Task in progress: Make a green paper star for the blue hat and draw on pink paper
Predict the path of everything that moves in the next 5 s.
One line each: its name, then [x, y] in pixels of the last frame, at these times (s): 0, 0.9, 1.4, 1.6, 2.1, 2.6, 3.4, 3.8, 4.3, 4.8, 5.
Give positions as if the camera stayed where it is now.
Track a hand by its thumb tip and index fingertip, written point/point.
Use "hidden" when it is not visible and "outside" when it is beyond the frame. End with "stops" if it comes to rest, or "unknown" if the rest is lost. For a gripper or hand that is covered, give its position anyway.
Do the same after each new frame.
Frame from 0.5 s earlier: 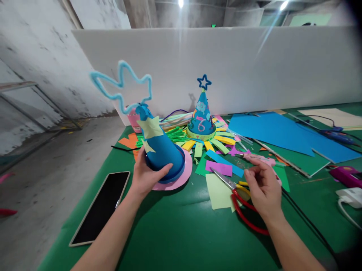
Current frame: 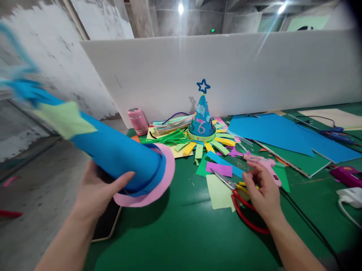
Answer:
blue cone hat with pink brim and light blue star: [113, 151] [166, 152] [166, 155] stops
scissors with red and yellow handles: [236, 190] [236, 190] [238, 190] [241, 188] [248, 172] stops
light green paper sheet: [219, 193] [219, 193] [219, 193] [219, 193] [219, 193] [218, 188] [216, 189] [215, 191] [219, 196] [213, 196] [211, 196]
left hand: [136, 169]/[115, 149] [171, 163]/[164, 144] [205, 212]/[211, 198] [231, 236]/[228, 203] [232, 236]/[230, 207] [227, 229]/[225, 207] [222, 221]/[219, 211] [221, 221]/[218, 212] [209, 201]/[206, 194] [209, 192]/[207, 205] [209, 191]/[207, 202]
right hand: [245, 176]/[247, 164] [239, 177]/[239, 168] [256, 207]/[247, 189] [256, 203]/[252, 186] [248, 185]/[246, 176] [225, 187]/[225, 183] [218, 182]/[218, 178] [214, 182]/[213, 174] [214, 185]/[213, 182] [211, 177]/[210, 176] [210, 176]/[208, 177]

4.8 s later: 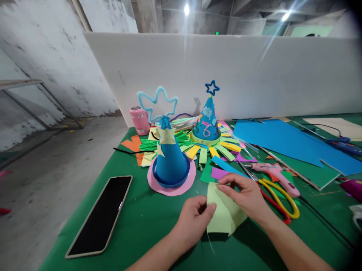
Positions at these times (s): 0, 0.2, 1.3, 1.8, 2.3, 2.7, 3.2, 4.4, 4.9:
scissors with red and yellow handles: [260, 184] [260, 184] [260, 184] [258, 182] [273, 192] [237, 188] [231, 180] [250, 215] [245, 219]
light green paper sheet: [225, 211] [223, 210] [205, 187] [200, 183] [200, 182] [202, 186] [199, 181] [213, 147] [205, 145]
left hand: [218, 204]/[215, 218] [219, 203]/[216, 214] [198, 187]/[204, 186] [197, 186]/[203, 186] [199, 189]/[203, 187] [201, 193]/[203, 186] [205, 196]/[207, 194] [211, 164]/[208, 161] [205, 161]/[194, 152]
right hand: [219, 186]/[218, 185] [219, 186]/[216, 186] [289, 193]/[289, 186] [270, 201]/[272, 191] [267, 206]/[270, 197] [219, 194]/[227, 188] [216, 190]/[226, 180] [250, 238]/[241, 216] [246, 241]/[229, 221]

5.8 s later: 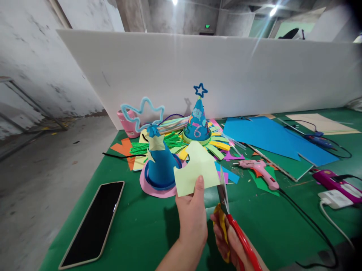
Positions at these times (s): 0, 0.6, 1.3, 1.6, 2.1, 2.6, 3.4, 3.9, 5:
scissors with red and yellow handles: [227, 215] [228, 217] [228, 221] [228, 221] [226, 224] [226, 222] [227, 220] [226, 221] [225, 223]
light green paper sheet: [197, 169] [199, 171] [197, 171] [197, 172] [195, 175] [197, 176] [200, 180] [199, 180] [197, 182]
left hand: [200, 177]/[189, 166] [200, 178]/[190, 168] [199, 177]/[191, 168] [200, 178]/[190, 167] [204, 179]/[190, 166] [205, 180]/[188, 166] [211, 184]/[195, 171] [210, 186]/[193, 171] [207, 186]/[189, 172]
right hand: [227, 224]/[213, 219] [224, 230]/[213, 233] [226, 228]/[215, 229] [229, 225]/[216, 230] [226, 238]/[213, 236] unknown

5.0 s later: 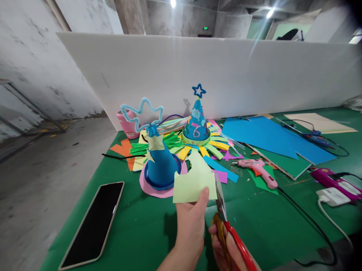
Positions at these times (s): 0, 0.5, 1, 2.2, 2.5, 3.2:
scissors with red and yellow handles: [225, 221] [226, 222] [227, 218] [242, 196] [226, 223] [221, 226]
light green paper sheet: [196, 181] [199, 185] [199, 184] [195, 185] [186, 171] [192, 176]
left hand: [206, 184]/[188, 172] [207, 191]/[194, 177] [207, 190]/[196, 176] [190, 186]/[192, 179] [181, 175]/[180, 167] [187, 178]/[188, 169]
right hand: [225, 235]/[212, 233] [224, 234]/[217, 231] [226, 230]/[216, 236] [231, 208]/[230, 201] [227, 241]/[220, 238] [225, 237]/[209, 240]

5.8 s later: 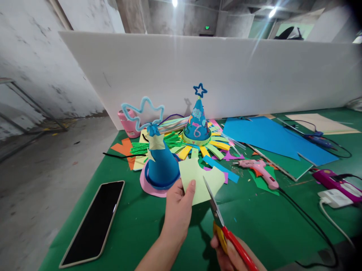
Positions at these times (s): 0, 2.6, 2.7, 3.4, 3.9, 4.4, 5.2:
scissors with red and yellow handles: hidden hidden [227, 217] [246, 197] [250, 196] stops
light green paper sheet: [199, 181] [209, 204] [208, 203] [180, 200] [187, 204] [210, 196] [206, 193]
left hand: [197, 181]/[197, 174] [212, 203]/[215, 208] [211, 203]/[214, 204] [180, 204]/[187, 202] [185, 203]/[186, 225] [206, 193]/[202, 204] [213, 216]/[212, 205]

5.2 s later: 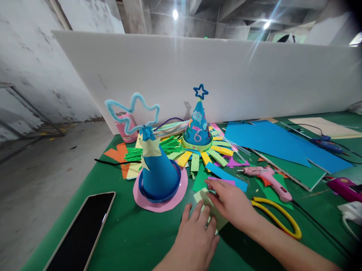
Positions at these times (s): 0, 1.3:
blue cone hat with pink brim and light blue star: [157, 171] [147, 198]
left hand: [219, 237]/[217, 222] [159, 196]/[136, 179]
right hand: [213, 193]/[205, 183] [189, 169]/[188, 165]

